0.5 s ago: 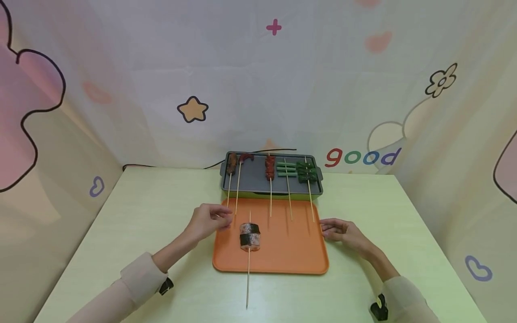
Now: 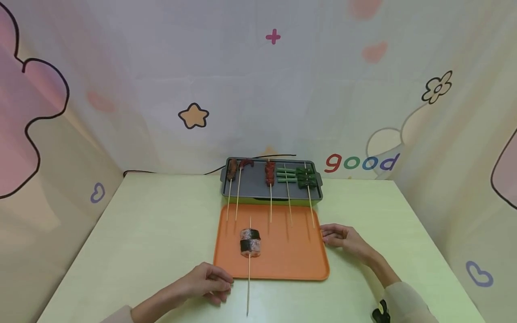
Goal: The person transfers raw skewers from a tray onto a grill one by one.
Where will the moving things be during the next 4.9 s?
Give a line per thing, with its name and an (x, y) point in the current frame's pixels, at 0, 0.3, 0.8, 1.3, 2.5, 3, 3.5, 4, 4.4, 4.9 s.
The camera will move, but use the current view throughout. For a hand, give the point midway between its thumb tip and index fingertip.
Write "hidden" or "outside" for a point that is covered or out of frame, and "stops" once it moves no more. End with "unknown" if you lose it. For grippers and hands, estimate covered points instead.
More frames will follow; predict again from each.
seaweed-wrapped meat skewer: (250, 243) (250, 243) (250, 243) (250, 242) (251, 232) (251, 214) (252, 188) (255, 179) stops
left hand: (237, 275) (247, 285) (253, 289) (251, 289) (247, 282) (248, 262) (253, 226) (257, 209) (255, 207) (253, 209)

